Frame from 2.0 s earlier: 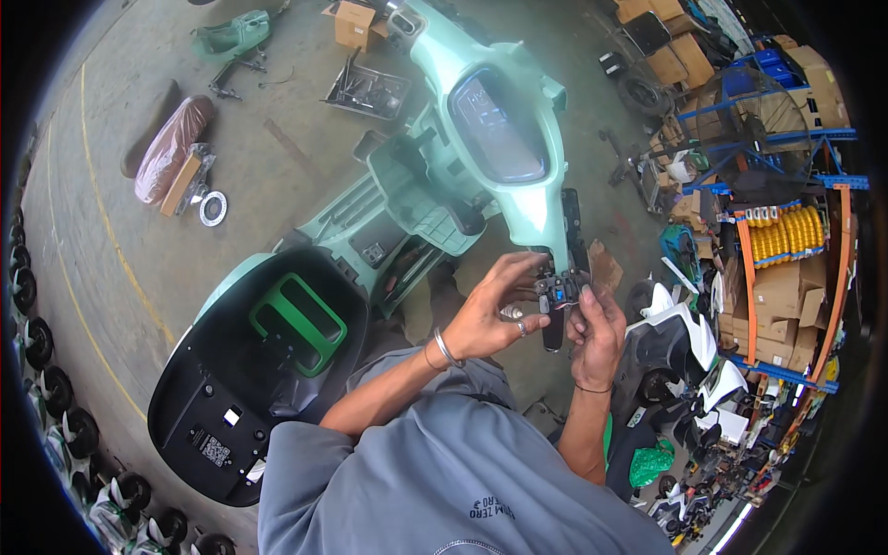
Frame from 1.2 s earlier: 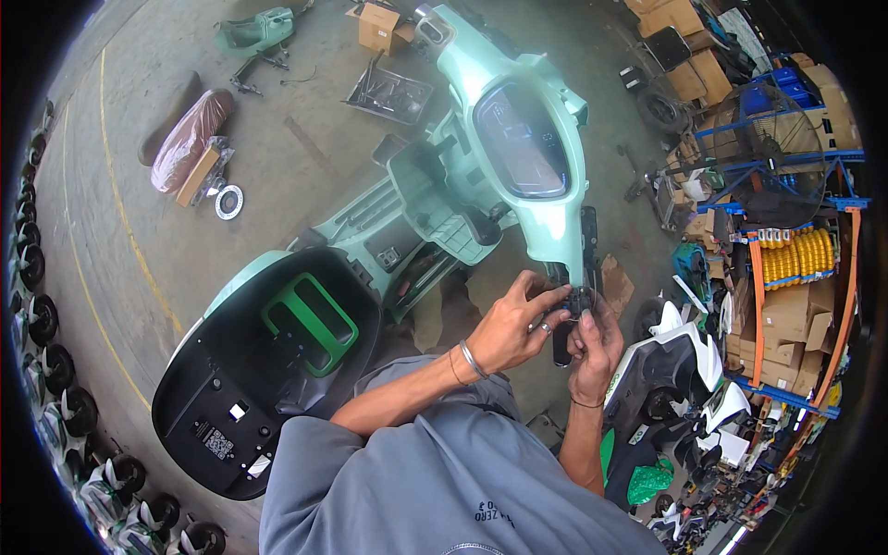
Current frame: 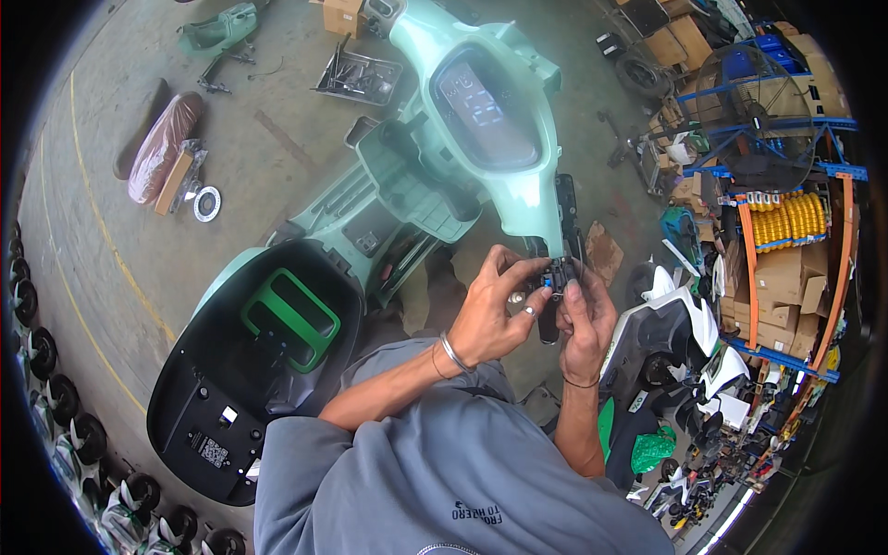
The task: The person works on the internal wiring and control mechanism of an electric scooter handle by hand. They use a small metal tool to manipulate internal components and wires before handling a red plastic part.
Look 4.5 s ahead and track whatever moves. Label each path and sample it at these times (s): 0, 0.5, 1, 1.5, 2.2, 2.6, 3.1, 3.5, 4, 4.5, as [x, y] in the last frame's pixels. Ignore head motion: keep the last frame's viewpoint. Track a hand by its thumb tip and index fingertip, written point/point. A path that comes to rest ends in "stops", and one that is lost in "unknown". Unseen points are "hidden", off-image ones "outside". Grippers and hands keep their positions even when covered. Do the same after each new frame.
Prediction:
left hand: [542, 296]/[546, 262] [536, 293]/[545, 268] [538, 287]/[545, 263] [535, 285]/[541, 261] [526, 278]/[536, 257] [537, 290]/[535, 260] [536, 289]/[530, 264] [538, 295]/[530, 267] [540, 293]/[531, 267] [535, 285]/[531, 258]
right hand: [573, 285]/[570, 264] [563, 288]/[572, 261] [566, 285]/[571, 261] [563, 277]/[565, 256] [551, 278]/[562, 253] stops

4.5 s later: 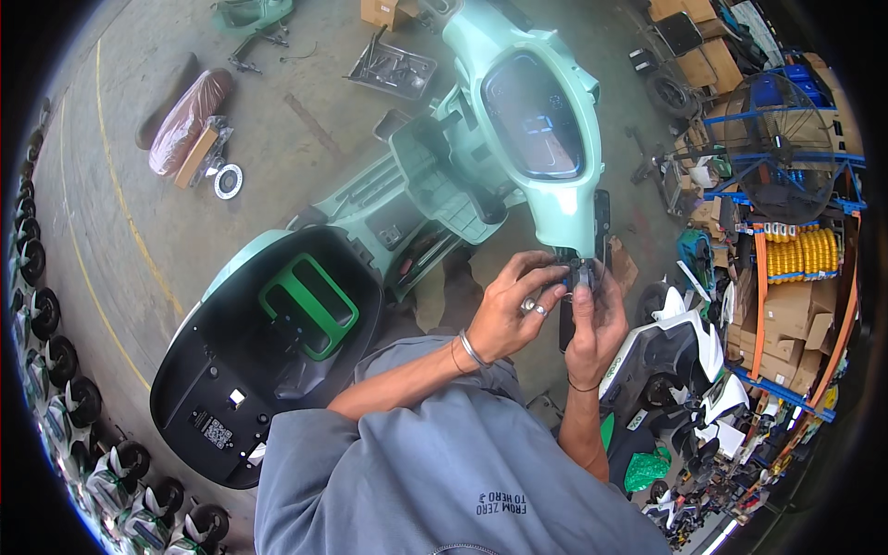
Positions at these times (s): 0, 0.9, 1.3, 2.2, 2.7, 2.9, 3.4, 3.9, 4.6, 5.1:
left hand: [563, 296]/[562, 270] [555, 292]/[563, 267] [560, 294]/[564, 266] [559, 294]/[562, 268] [554, 301]/[553, 273] [552, 301]/[554, 275] [559, 303]/[551, 271] [555, 292]/[564, 268] [543, 285]/[555, 267] [542, 277]/[552, 264]
right hand: [583, 289]/[592, 265] [583, 289]/[593, 263] [585, 288]/[591, 265] [583, 287]/[595, 261] [574, 290]/[584, 266] [573, 290]/[587, 266] [577, 287]/[587, 263] [577, 288]/[589, 264] [564, 291]/[585, 266] [564, 288]/[588, 267]

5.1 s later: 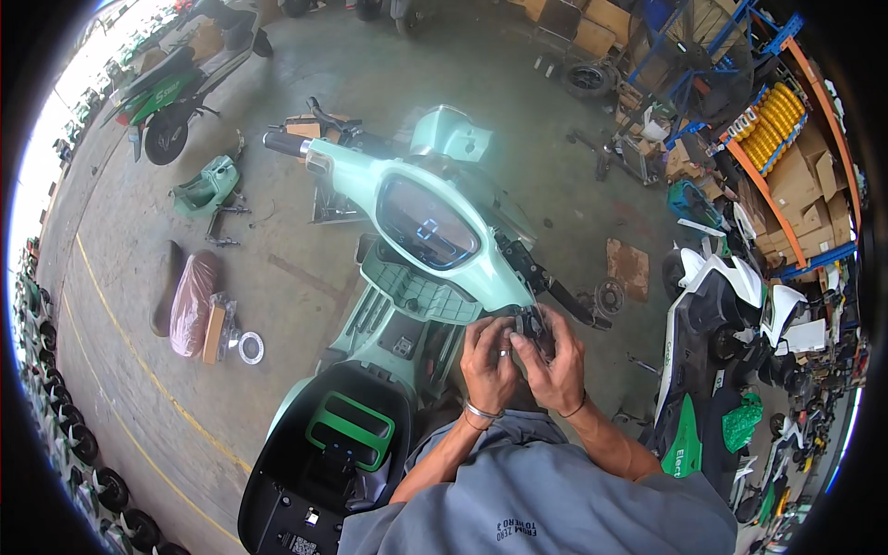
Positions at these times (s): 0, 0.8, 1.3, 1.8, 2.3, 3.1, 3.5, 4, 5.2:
left hand: [507, 335]/[508, 321] [510, 343]/[505, 331] [514, 343]/[509, 332] [519, 352]/[507, 334] [525, 356]/[504, 335] [514, 352]/[507, 319] [510, 350]/[504, 318] [509, 349]/[503, 316] [517, 350]/[499, 316]
right hand: [520, 338]/[537, 308] [520, 340]/[534, 311] [522, 338]/[536, 309] [524, 339]/[535, 311] [525, 335]/[532, 309] [540, 327]/[541, 303] stops

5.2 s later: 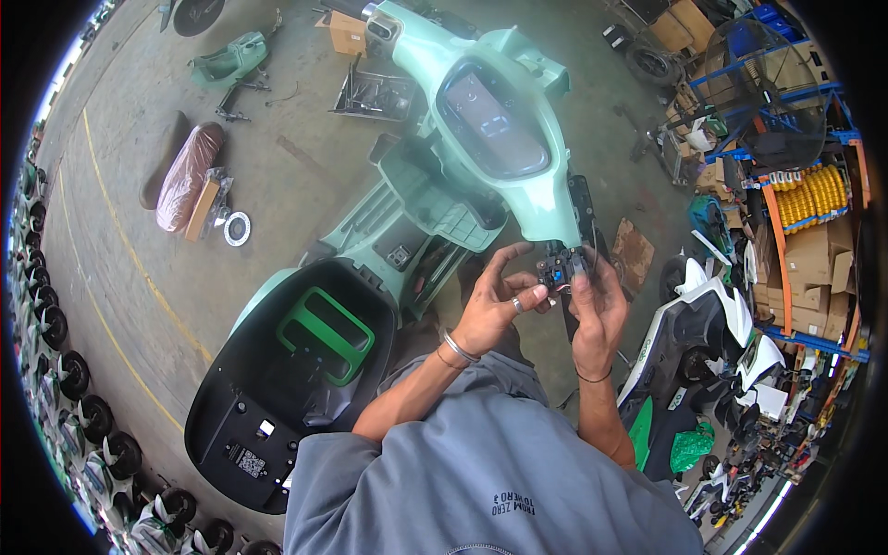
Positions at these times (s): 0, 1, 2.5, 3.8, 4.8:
left hand: [545, 292]/[531, 250] [545, 292]/[532, 250] [539, 291]/[543, 260] stops

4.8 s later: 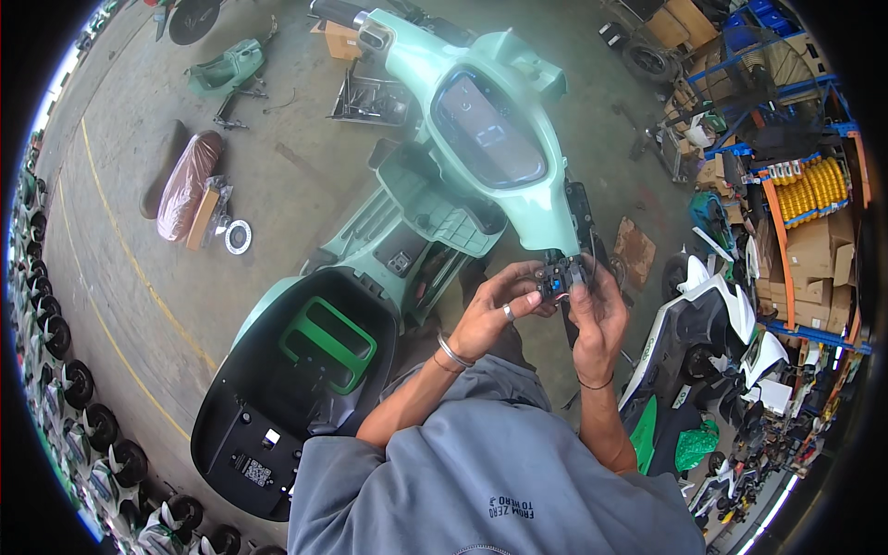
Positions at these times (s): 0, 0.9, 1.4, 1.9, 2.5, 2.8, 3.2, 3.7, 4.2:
thin metal wire tool: hidden hidden hidden hidden [591, 256] [684, 270] [675, 281] [663, 293] [635, 288]
left hand: [537, 295]/[544, 267] [535, 290]/[544, 267] [533, 274]/[545, 271] [539, 274]/[544, 272] [532, 273]/[542, 270] [531, 274]/[544, 271] [527, 276]/[543, 273] [551, 292]/[542, 272] [562, 291]/[554, 271]
right hand: [579, 285]/[582, 261] [578, 286]/[581, 260] [576, 287]/[582, 260] [575, 288]/[583, 258] [578, 284]/[582, 256] [676, 279]/[668, 268] [613, 297]/[607, 300] [680, 284]/[668, 277] [637, 289]/[642, 270]

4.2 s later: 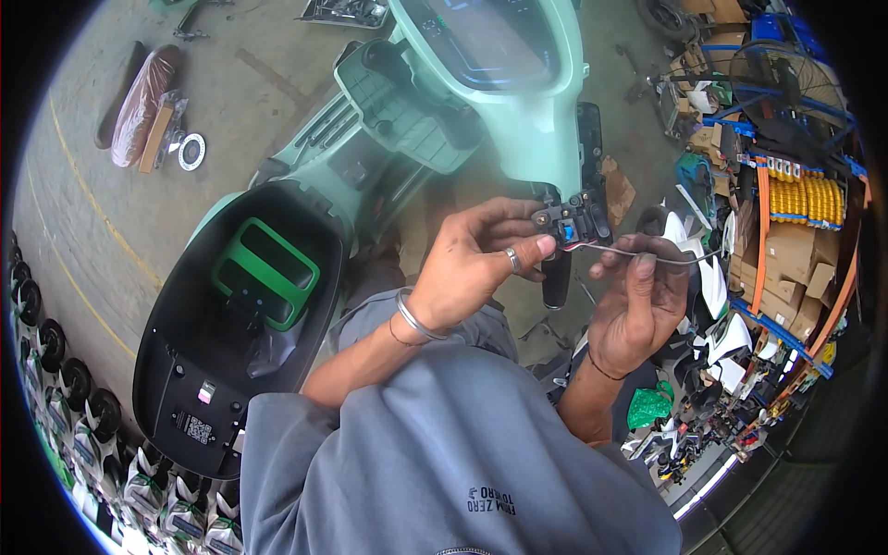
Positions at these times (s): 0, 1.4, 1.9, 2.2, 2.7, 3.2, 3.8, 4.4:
black handlebar switch assembly with blue button: [569, 223] [549, 231] [558, 227] [554, 229] [551, 228] [553, 230] [543, 228] [502, 241]
thin metal wire tool: [645, 257] [591, 233] [625, 240] [671, 244] [653, 244] [657, 241] hidden hidden
left hand: [550, 241]/[540, 209] [519, 215]/[533, 203] [517, 214]/[530, 206] [514, 216]/[533, 213] [517, 212]/[535, 210] [521, 211]/[536, 207] [511, 215]/[530, 219] [482, 221]/[489, 227]
right hand: [648, 259]/[657, 236] [557, 231]/[574, 217] [629, 234]/[633, 212] [688, 240]/[683, 222] [671, 238]/[663, 223] [666, 235]/[659, 223] [546, 202]/[543, 202] [481, 124]/[470, 133]

